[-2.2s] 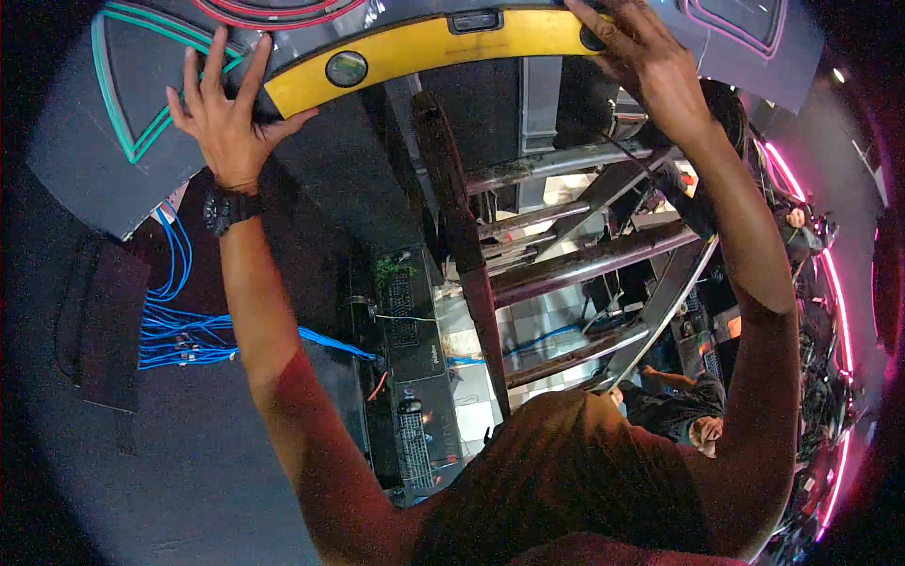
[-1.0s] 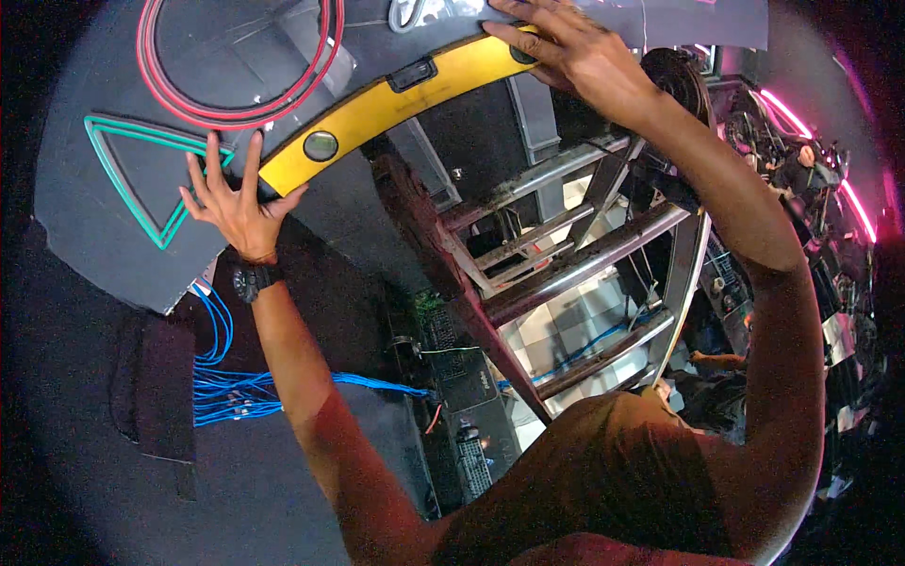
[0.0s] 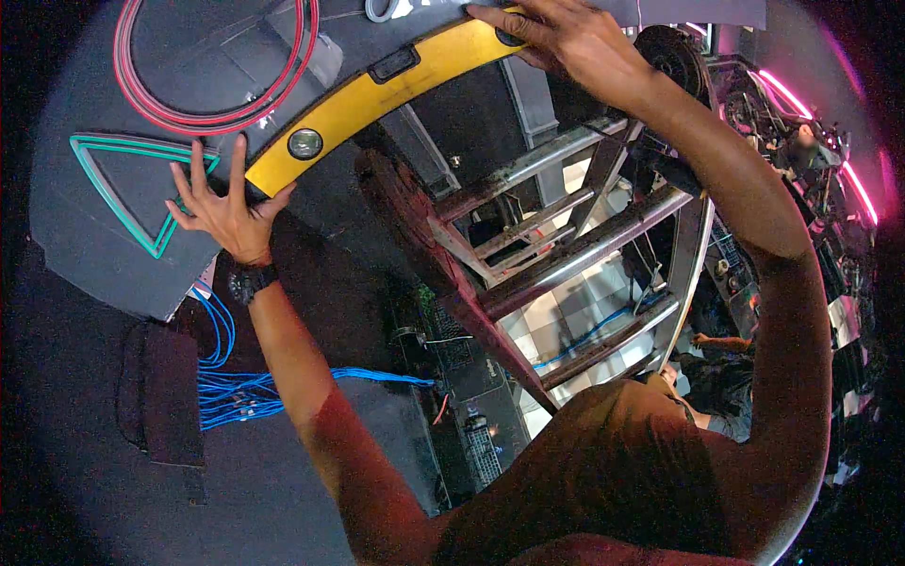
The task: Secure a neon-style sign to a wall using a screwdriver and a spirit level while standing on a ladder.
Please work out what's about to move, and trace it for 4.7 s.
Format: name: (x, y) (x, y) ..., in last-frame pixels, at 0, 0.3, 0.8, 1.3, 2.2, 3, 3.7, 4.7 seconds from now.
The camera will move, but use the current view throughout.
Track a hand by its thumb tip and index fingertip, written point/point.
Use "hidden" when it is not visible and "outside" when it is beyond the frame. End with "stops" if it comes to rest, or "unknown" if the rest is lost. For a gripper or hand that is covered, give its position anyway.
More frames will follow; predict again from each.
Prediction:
left hand: (300, 178)/(246, 134) (301, 177)/(245, 135) (303, 172)/(251, 129) (301, 188)/(247, 141) (292, 185)/(200, 201) (299, 173)/(219, 171) stops
right hand: (515, 47)/(475, 6) (518, 46)/(476, 5) (506, 37)/(480, 7) (521, 59)/(477, 19) (518, 64)/(482, 31) (524, 38)/outside stops

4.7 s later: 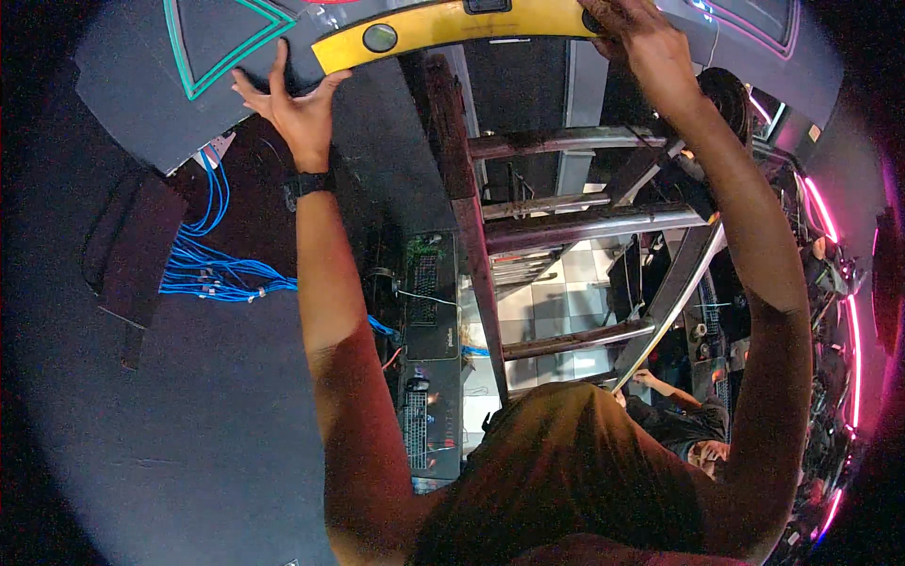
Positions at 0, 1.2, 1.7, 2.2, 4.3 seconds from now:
yellow spirit level: (460, 21) (577, 61) (607, 144) (587, 175) (599, 198)
left hand: (347, 70)/(285, 42) (328, 65)/(286, 43) (326, 40)/(278, 31) (329, 41)/(282, 33) (662, 188)/(666, 173)
right hand: (600, 33)/outside (705, 146)/(691, 85) (693, 261)/(693, 197) (648, 265)/(641, 207) outside

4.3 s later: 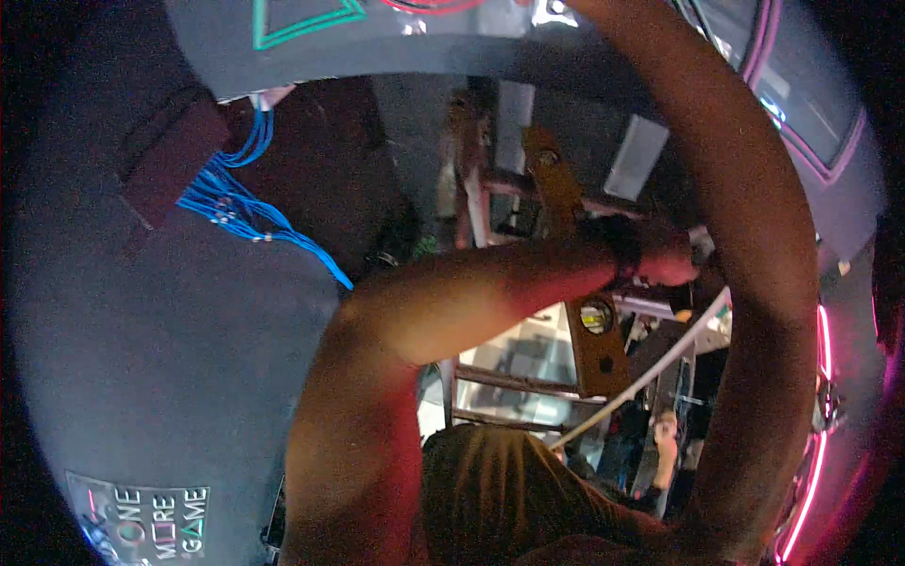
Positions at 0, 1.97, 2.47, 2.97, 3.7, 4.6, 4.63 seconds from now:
black and yellow screwdriver: hidden (638, 440) (337, 311) outside outside outside outside
left hand: (664, 272)/(674, 259) (619, 427)/(620, 419) (382, 311)/(397, 313) outside outside outside outside

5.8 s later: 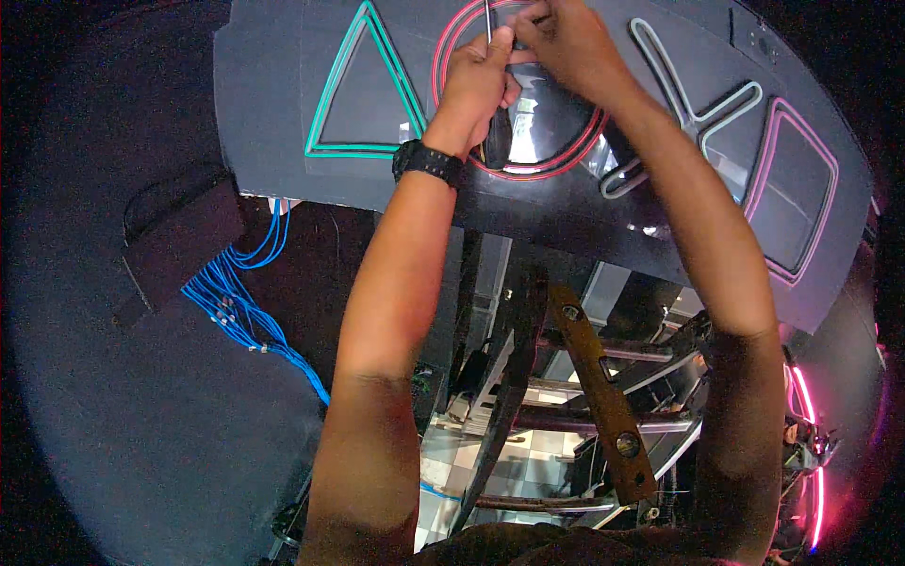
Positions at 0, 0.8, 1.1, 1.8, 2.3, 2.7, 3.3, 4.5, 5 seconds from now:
black and yellow screwdriver: (495, 92) (489, 83) (500, 79) (232, 105) (245, 83) (245, 75) (248, 71) (246, 66) (218, 45)
left hand: (507, 23)/(526, 36) (517, 41)/(513, 38) (519, 120)/(478, 84) (233, 140)/(225, 121) (234, 110)/(231, 97) (237, 96)/(238, 85) (240, 91)/(241, 79) (235, 83)/(236, 75) (205, 51)/(210, 41)
right hand: (506, 11)/(511, 1) (485, 17)/(504, 22) (490, 17)/(503, 22) (502, 61)/(500, 32) (508, 66)/(504, 38) stops

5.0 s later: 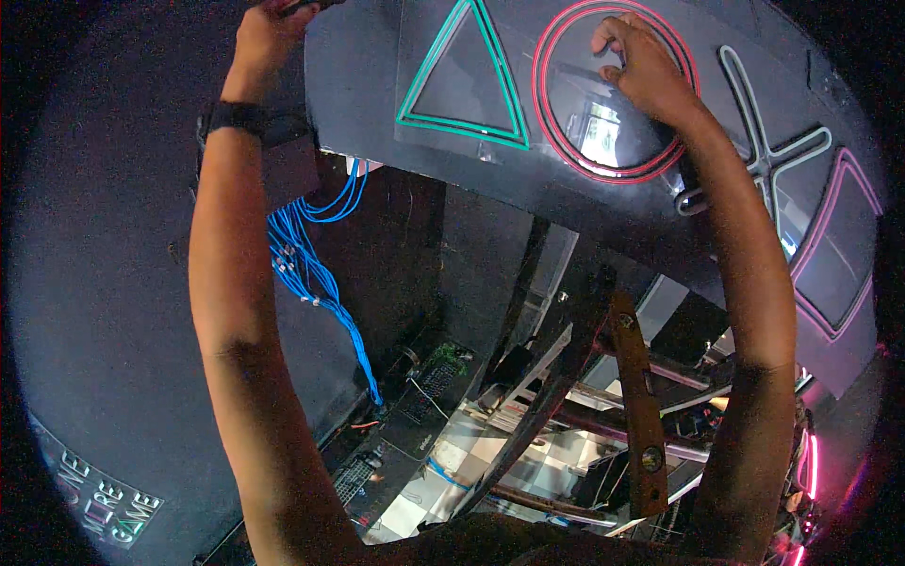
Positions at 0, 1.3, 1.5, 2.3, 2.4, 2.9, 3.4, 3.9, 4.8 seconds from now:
black and yellow screwdriver: (314, 4) hidden hidden outside outside outside outside outside outside
left hand: (301, 8)/outside outside outside outside outside outside outside outside outside

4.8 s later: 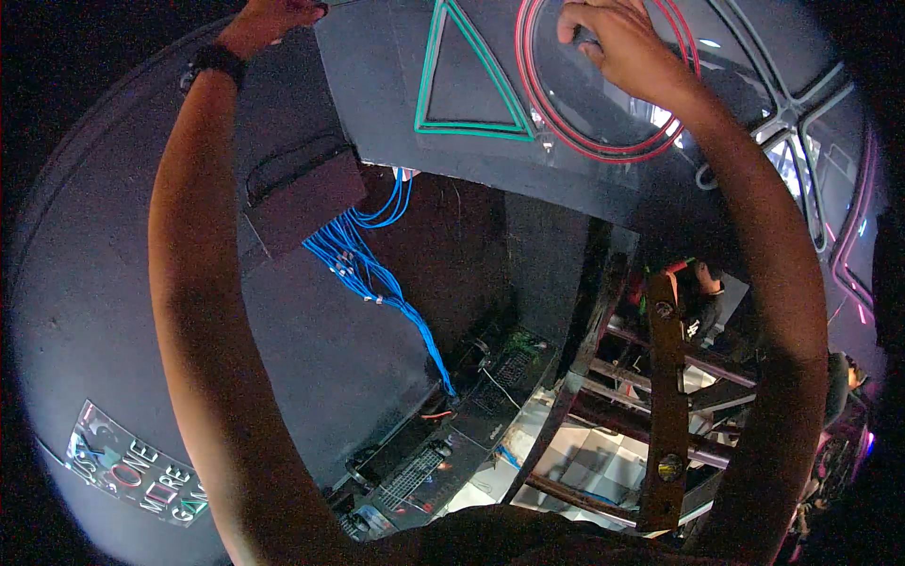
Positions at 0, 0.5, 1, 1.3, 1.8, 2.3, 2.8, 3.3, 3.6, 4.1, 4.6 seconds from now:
black and yellow screwdriver: (320, 8) (317, 8) (317, 12) (318, 17) (307, 19) (323, 21) (310, 31) (326, 21) (317, 16) (320, 19) (301, 18)
left hand: (307, 21)/(307, 14) (309, 15)/(301, 4) (319, 15)/(316, 10) (315, 13)/(296, 16) (309, 25)/(292, 31) (311, 23)/(300, 20) (304, 37)/(293, 36) (313, 31)/(317, 25) (317, 22)/(312, 11) (303, 25)/(300, 10) (281, 21)/(287, 6)
right hand: (587, 46)/(576, 38) (567, 41)/(561, 35) (578, 47)/(569, 37) (575, 52)/(553, 43) (572, 48)/(551, 43) (555, 46)/(550, 27) (548, 34)/(543, 4) (556, 34)/(545, 3) stops

